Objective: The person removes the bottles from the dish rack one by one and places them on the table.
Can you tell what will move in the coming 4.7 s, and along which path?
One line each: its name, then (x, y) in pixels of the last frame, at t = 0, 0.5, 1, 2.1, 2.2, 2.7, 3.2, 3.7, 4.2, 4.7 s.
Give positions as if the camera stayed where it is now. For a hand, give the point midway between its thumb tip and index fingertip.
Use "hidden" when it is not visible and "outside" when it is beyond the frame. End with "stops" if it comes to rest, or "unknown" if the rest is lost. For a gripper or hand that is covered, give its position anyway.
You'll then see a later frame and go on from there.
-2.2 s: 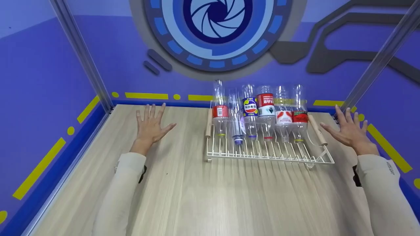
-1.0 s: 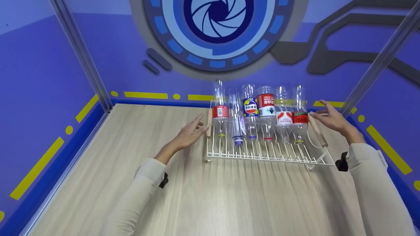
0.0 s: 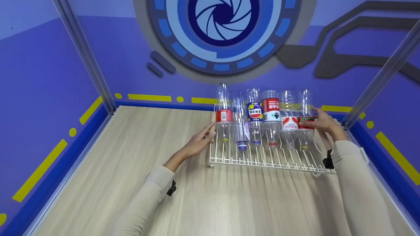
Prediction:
clear bottle with red-green label and yellow neck ring: (306, 121) (306, 121) (308, 120) (305, 114) (302, 115) (281, 120) (266, 127) (260, 135) (255, 143) (251, 147)
left hand: (217, 130) (216, 130) (216, 130) (215, 129) (215, 129) (216, 129) (215, 129) (214, 128) (228, 136) (231, 148)
right hand: (309, 118) (307, 120) (310, 118) (306, 113) (302, 116) (284, 121) (275, 127) (271, 136) (265, 144) (264, 148)

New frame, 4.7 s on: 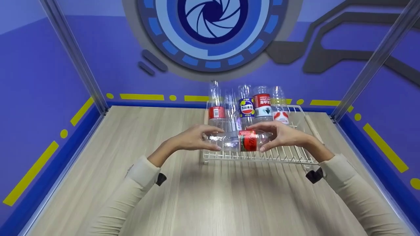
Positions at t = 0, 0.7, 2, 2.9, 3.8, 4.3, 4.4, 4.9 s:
clear bottle with red-green label and yellow neck ring: (243, 141) (237, 139) (189, 103) (185, 110) (193, 116) stops
left hand: (224, 144) (220, 145) (188, 119) (190, 123) (196, 128) (196, 128) (195, 128) (193, 131)
right hand: (256, 142) (270, 133) (316, 128) stops

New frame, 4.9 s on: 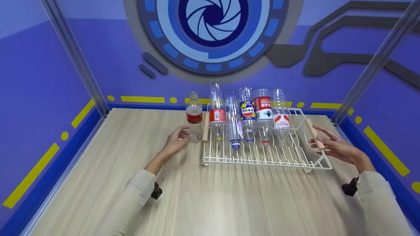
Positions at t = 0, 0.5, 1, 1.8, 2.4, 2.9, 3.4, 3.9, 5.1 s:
clear bottle with white and red label: (281, 120) (281, 120) (281, 120) (281, 120) (281, 120) (281, 119) (283, 117) (291, 110) (254, 139)
left hand: (194, 134) (208, 138) stops
right hand: (317, 134) (317, 134) (317, 134) (299, 121) (285, 124) (283, 125) (288, 122) (295, 115) (268, 140)

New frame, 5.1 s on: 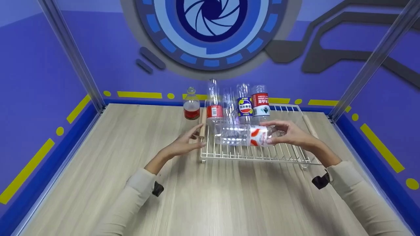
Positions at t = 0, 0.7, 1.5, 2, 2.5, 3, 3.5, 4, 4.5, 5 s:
clear bottle with white and red label: (251, 135) (242, 145) (236, 146) (218, 134) (195, 118) (170, 110) (166, 116) (170, 118) (172, 119) (175, 117)
left hand: (206, 136) (220, 141) (220, 151) (204, 140) (185, 130) (171, 125) (169, 127) (172, 130) (175, 129) (177, 128)
right hand: (265, 136) (258, 146) (258, 144) (270, 136) (277, 132) (292, 126) (309, 123) (312, 129) stops

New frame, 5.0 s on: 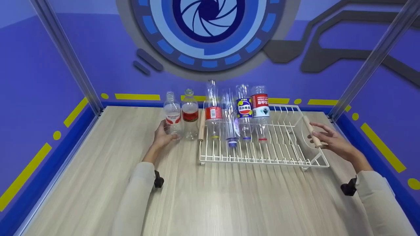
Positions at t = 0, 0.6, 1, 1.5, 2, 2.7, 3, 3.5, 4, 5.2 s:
Nongfu Spring bottle with red neck ring: (261, 111) (261, 111) (261, 111) (261, 111) (261, 111) (261, 111) (261, 111) (261, 112) (261, 111) (273, 110)
left hand: (176, 130) (172, 131) (172, 138) (205, 141) stops
right hand: (313, 131) (313, 131) (312, 131) (313, 130) (305, 119) (272, 115) (269, 117) (267, 120) (266, 118) (286, 117)

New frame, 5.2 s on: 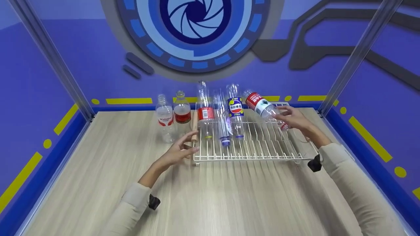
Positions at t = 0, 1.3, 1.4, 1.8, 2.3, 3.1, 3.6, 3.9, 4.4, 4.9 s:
Nongfu Spring bottle with red neck ring: (264, 108) (257, 106) (253, 108) (241, 120) (234, 138) (228, 148) (228, 147) (218, 142) (187, 122) (157, 115)
left hand: (200, 142) (200, 142) (200, 142) (200, 141) (197, 135) (213, 153) (213, 151) (203, 146) (174, 136) (157, 131)
right hand: (276, 114) (274, 113) (270, 115) (260, 126) (253, 139) (249, 148) (252, 143) (264, 132) (287, 122) (302, 123)

